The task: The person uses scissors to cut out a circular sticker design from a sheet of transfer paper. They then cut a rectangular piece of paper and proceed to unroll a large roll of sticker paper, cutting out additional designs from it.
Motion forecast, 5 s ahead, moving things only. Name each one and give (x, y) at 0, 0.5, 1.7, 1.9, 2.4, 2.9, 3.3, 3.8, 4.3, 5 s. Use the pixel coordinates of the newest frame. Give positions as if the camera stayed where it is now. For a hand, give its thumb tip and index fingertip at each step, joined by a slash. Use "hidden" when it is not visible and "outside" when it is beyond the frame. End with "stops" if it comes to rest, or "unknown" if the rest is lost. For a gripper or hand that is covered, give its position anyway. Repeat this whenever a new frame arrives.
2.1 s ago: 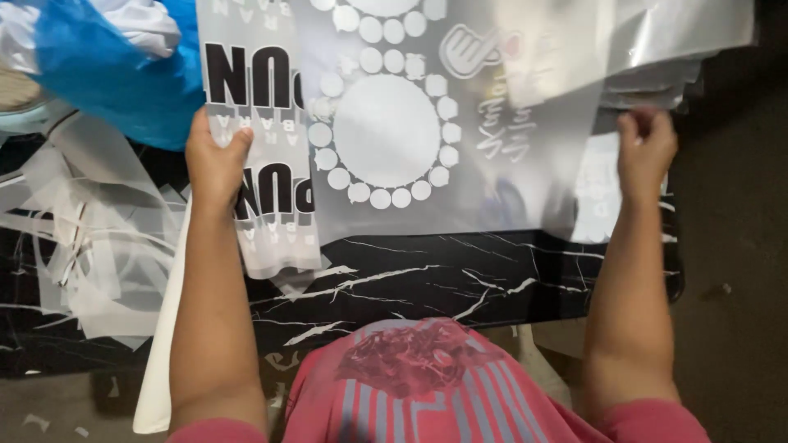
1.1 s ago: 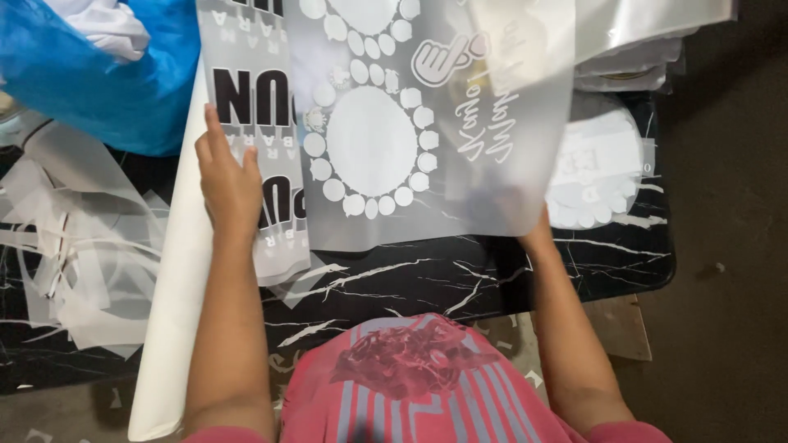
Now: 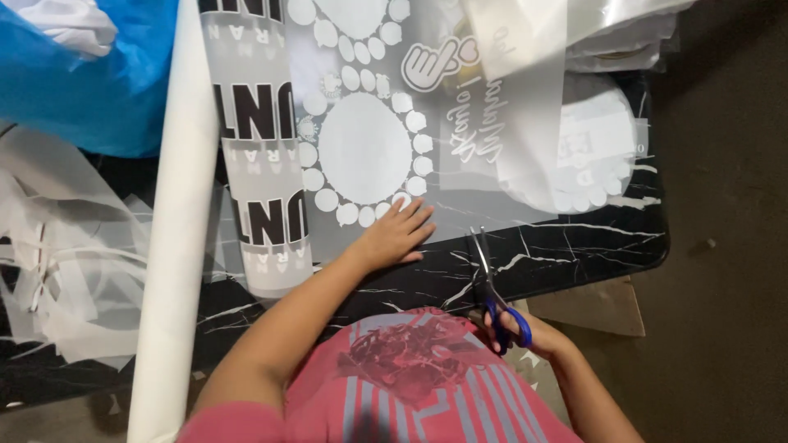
blue-handled scissors: (492, 299) (482, 290) (490, 269) (491, 255) (490, 237) (493, 217) (494, 209) (510, 202) (512, 188) (489, 185)
roll of printed transfer film: (326, 154) (335, 151) (343, 166) (349, 175) (350, 186) (351, 189) (351, 195) (345, 196) stops
left hand: (417, 259)/(431, 226) (440, 239)/(440, 234) (459, 262)/(476, 247) (466, 277)/(481, 261) (466, 286)/(480, 274) (466, 292)/(482, 281) (465, 299)/(483, 290) (460, 299)/(479, 292) (460, 305)/(478, 300) (464, 306)/(484, 301)
right hand: (507, 317)/(490, 324) (486, 307)/(476, 316) (490, 281)/(485, 296) (491, 261)/(484, 281) (492, 247)/(482, 264) (493, 226)/(488, 247) (493, 221)/(494, 244) (512, 216)/(521, 226) (515, 199)/(527, 210) (492, 193)/(497, 216)

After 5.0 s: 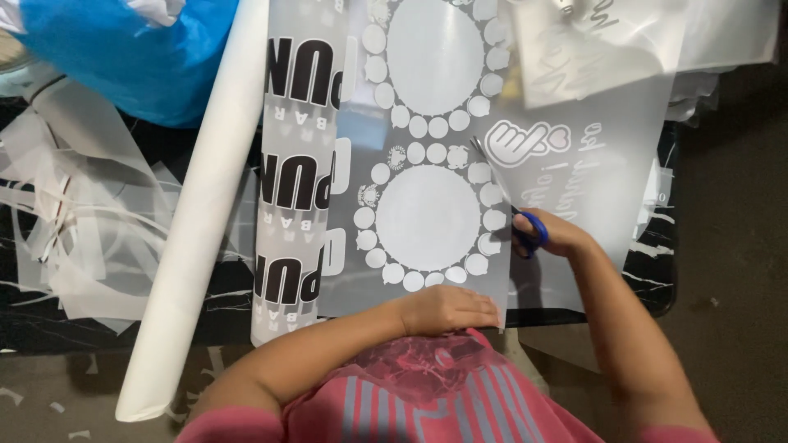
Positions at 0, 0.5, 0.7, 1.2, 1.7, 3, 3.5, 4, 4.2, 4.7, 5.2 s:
blue-handled scissors: (513, 210) (508, 226) (508, 233) (477, 213) (480, 190) (488, 169) (503, 156) (534, 164) (534, 167) (555, 158) (559, 164)
roll of printed transfer film: (376, 203) (377, 202) (381, 201) (378, 197) (374, 191) (372, 183) (368, 180) (370, 185) (370, 188) (376, 187) (378, 178)
left hand: (475, 325)/(496, 323) (454, 298)/(480, 290) (430, 266)/(445, 252) (386, 237)/(390, 229) (368, 239)/(369, 230) (366, 248)/(368, 237) (361, 252)/(365, 239) (374, 274)/(382, 249) (378, 282)/(395, 257) (397, 271)/(405, 266) (465, 203)/(447, 222)
right hand: (517, 219)/(517, 242) (507, 228)/(487, 242) (516, 234)/(478, 237) (446, 233)/(442, 214) (479, 190)/(442, 184) (485, 166)/(454, 169) (507, 160)/(483, 175) (546, 173)/(515, 190) (539, 176)/(520, 195) (564, 164)/(536, 187) (560, 172)/(544, 192)

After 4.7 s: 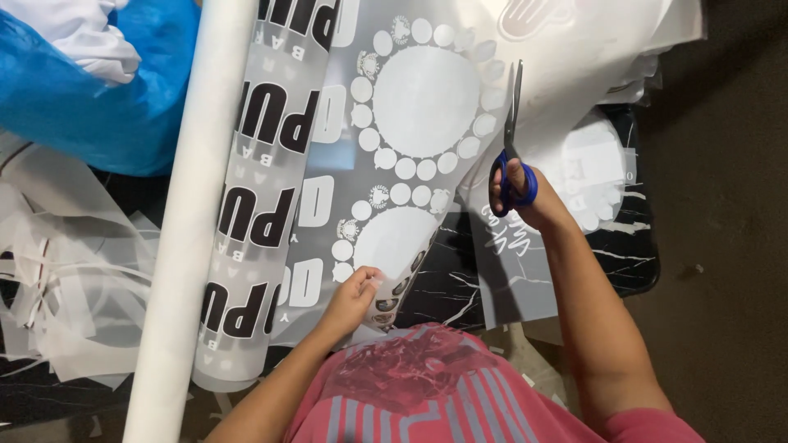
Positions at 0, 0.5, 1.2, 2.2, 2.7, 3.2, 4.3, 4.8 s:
blue-handled scissors: (510, 153) (515, 158) (540, 173) (554, 149) (559, 143) (538, 120) (576, 90) (594, 290)
transfer film strip with script lettering and hearts: hidden hidden hidden hidden hidden hidden (532, 161) (536, 178)
left hand: (376, 284)/(383, 277) (427, 210)/(414, 230) (492, 145)/(516, 109) (514, 164)/(532, 135) (512, 170)/(531, 142) (506, 179)/(520, 154) (456, 156)/(488, 133) (494, 143)/(467, 126)
right hand: (518, 158)/(497, 183) (516, 166)/(506, 186) (561, 190)/(534, 204) (574, 173)/(547, 186) (567, 162)/(562, 179) (537, 140)/(537, 158) (553, 105)/(554, 109) (565, 287)/(584, 293)

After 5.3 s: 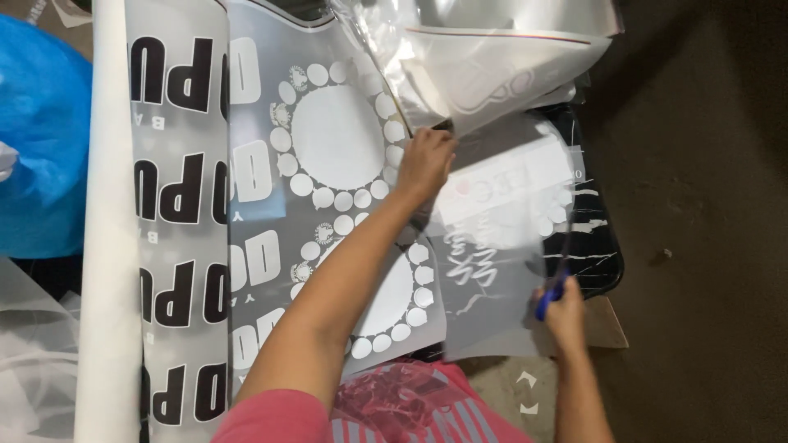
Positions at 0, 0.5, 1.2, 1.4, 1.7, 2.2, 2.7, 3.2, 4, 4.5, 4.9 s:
blue-handled scissors: (560, 276) (693, 225) (760, 165) (777, 149) (634, 71) (409, 48) (384, 3) outside (460, 52) (386, 149) (434, 83)
transfer film strip with script lettering and hearts: (499, 185) (523, 155) (546, 169) (531, 121) (380, 100) (237, 148) (341, 146) (351, 141) (291, 116) (292, 94) (298, 145)
left hand: (452, 158)/(454, 143) (424, 103)/(424, 88) (452, 117)/(474, 124) (386, 57)/(385, 19) (135, 132)/(92, 22) (6, 267)/outside (410, 220)/(414, 215) (329, 154)/(348, 142) (257, 145)/(262, 128) (241, 135)/(250, 93) (262, 187)/(278, 158)
right hand: (537, 289)/(549, 283) (657, 250)/(663, 236) unknown

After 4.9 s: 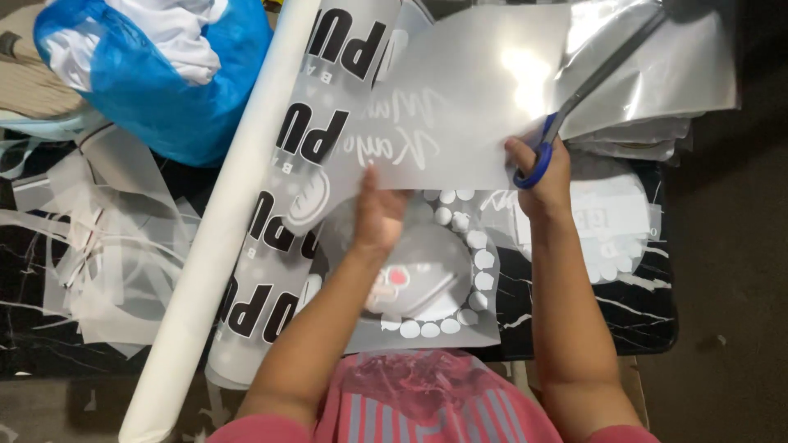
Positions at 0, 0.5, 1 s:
blue-handled scissors: (554, 123) (519, 251) (475, 251)
transfer film strip with script lettering and hearts: (412, 141) (427, 168) (436, 181)
left hand: (369, 168)/(386, 148) (435, 143)/(428, 130) (458, 169)/(454, 156)
right hand: (512, 140)/(524, 134) (517, 292)/(498, 275) (486, 286)/(455, 277)

